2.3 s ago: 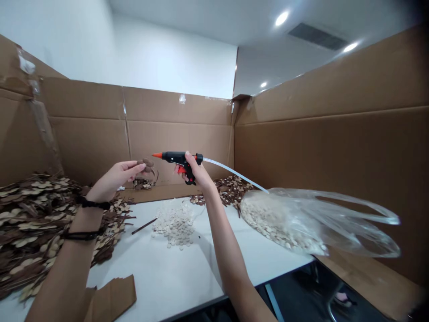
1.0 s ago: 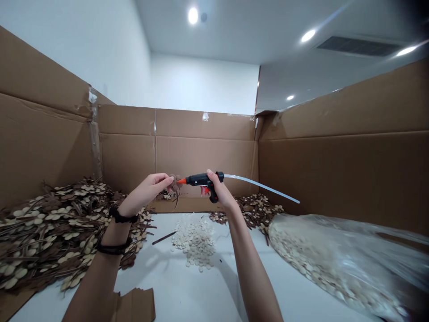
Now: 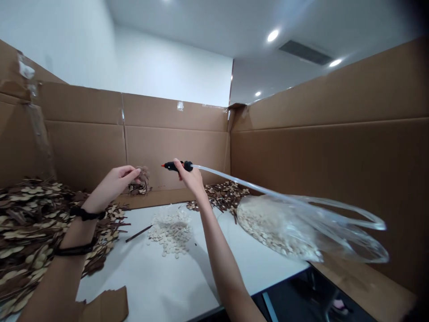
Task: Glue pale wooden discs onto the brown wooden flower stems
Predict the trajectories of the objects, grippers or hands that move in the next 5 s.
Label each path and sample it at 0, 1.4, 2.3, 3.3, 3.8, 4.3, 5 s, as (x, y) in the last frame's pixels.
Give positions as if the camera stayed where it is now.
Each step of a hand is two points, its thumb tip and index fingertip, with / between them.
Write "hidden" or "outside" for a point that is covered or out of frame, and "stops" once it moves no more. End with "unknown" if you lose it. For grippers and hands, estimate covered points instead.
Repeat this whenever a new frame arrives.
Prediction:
black and orange hot glue gun: (178, 167) (187, 163) (185, 162) (183, 161) (175, 164) stops
brown wooden flower stem: (143, 174) (168, 172) (167, 171) (169, 170) (163, 176) stops
left hand: (147, 171)/(145, 180) (158, 208)/(158, 210) (160, 223)/(161, 224) (152, 173)/(150, 178) (157, 176)/(157, 180) (156, 170)/(156, 170) (164, 174)/(158, 179)
right hand: (174, 161)/(178, 176) (174, 172)/(179, 168) (173, 172)/(178, 169) (172, 171)/(177, 171) (165, 176)/(172, 176) stops

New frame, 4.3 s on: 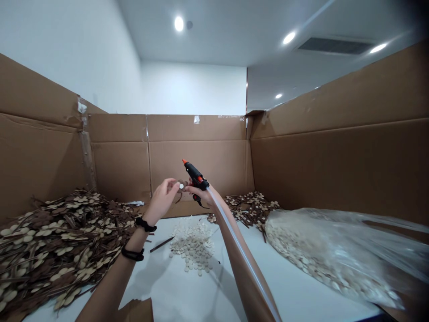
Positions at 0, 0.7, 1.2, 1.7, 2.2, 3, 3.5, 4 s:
black and orange hot glue gun: (194, 175) (193, 176) (191, 177) (192, 177) (193, 177) (194, 179) (240, 179) hidden
brown wooden flower stem: (182, 187) (181, 187) (180, 187) (180, 188) (180, 188) (180, 190) (233, 178) hidden
left hand: (177, 182)/(177, 182) (184, 186)/(179, 191) (181, 186)/(178, 191) (183, 186)/(179, 192) (180, 185)/(178, 192) (167, 181)/(173, 190) (143, 216)/(142, 216) (173, 200)/(173, 203)
right hand: (186, 188)/(191, 187) (184, 191)/(190, 189) (184, 191)/(188, 188) (183, 192)/(189, 188) (183, 191)/(189, 190) (185, 192)/(189, 190) (228, 180)/(233, 181) unknown

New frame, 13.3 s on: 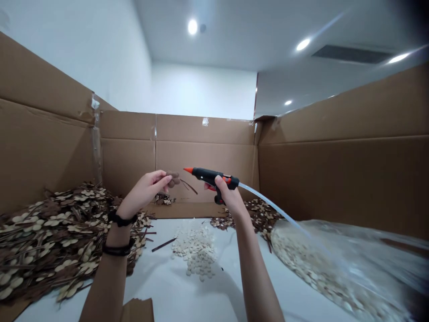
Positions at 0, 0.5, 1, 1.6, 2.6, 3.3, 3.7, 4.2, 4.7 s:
black and orange hot glue gun: (212, 179) (207, 187) (209, 185) (209, 179) (214, 175) (214, 175) (218, 172) (214, 172) (213, 172)
brown wooden flower stem: (174, 180) (173, 188) (177, 185) (174, 183) (195, 187) (194, 191) (195, 184) stops
left hand: (175, 175)/(173, 184) (172, 181)/(172, 194) (176, 179)/(177, 190) (172, 180)/(170, 190) (181, 207)/(187, 208) (184, 230)/(184, 233) (181, 177)/(178, 180) (190, 179)/(188, 182) (182, 174)/(177, 175)
right hand: (213, 175)/(206, 187) (213, 177)/(208, 198) (214, 174)/(211, 196) (203, 176)/(211, 191) (201, 185)/(207, 183) (200, 187)/(206, 186) (204, 181)/(207, 182) (200, 179)/(204, 182) (201, 179)/(204, 182)

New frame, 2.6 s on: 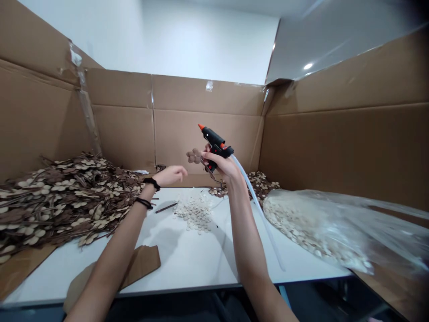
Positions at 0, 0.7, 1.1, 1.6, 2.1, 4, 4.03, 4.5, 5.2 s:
brown wooden flower stem: (195, 157) (194, 159) (196, 153) (194, 151) (193, 152) (200, 151) stops
pale wooden disc: hidden hidden (181, 153) (188, 150) (182, 144) hidden hidden hidden hidden
left hand: (180, 176)/(186, 178) (183, 197)/(184, 200) (180, 147)/(178, 150) (190, 147)/(187, 151) (181, 141)/(176, 143) (186, 209)/(188, 209) (186, 208)/(188, 208) (185, 208)/(188, 208) (188, 156)/(184, 156)
right hand: (202, 154)/(208, 153) (201, 155)/(207, 155) (205, 149)/(208, 151) (201, 148)/(205, 151) (202, 148)/(204, 151) (207, 148)/(211, 149) stops

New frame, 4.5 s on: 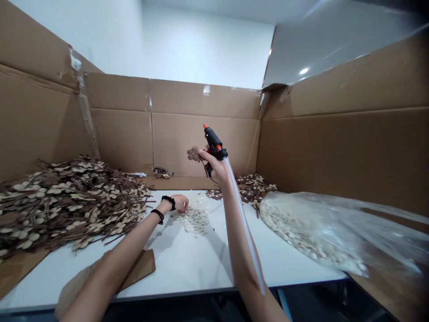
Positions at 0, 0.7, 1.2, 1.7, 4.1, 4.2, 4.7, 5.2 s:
black and orange hot glue gun: (214, 144) (216, 143) (209, 145) (207, 146) (244, 157) (242, 153) (201, 155) (198, 155)
left hand: (182, 211)/(185, 211) (184, 159)/(179, 158) (185, 155)/(181, 161) (184, 156)/(185, 158) (152, 194)/(150, 193) (152, 192)/(151, 193) (168, 150)/(168, 162) (170, 149)/(174, 162)
right hand: (200, 150)/(205, 151) (202, 148)/(206, 150) (196, 151)/(201, 153) (194, 152)/(198, 154) (236, 152)/(238, 158) (235, 147)/(235, 154) (207, 143)/(200, 165) (203, 144)/(199, 165)

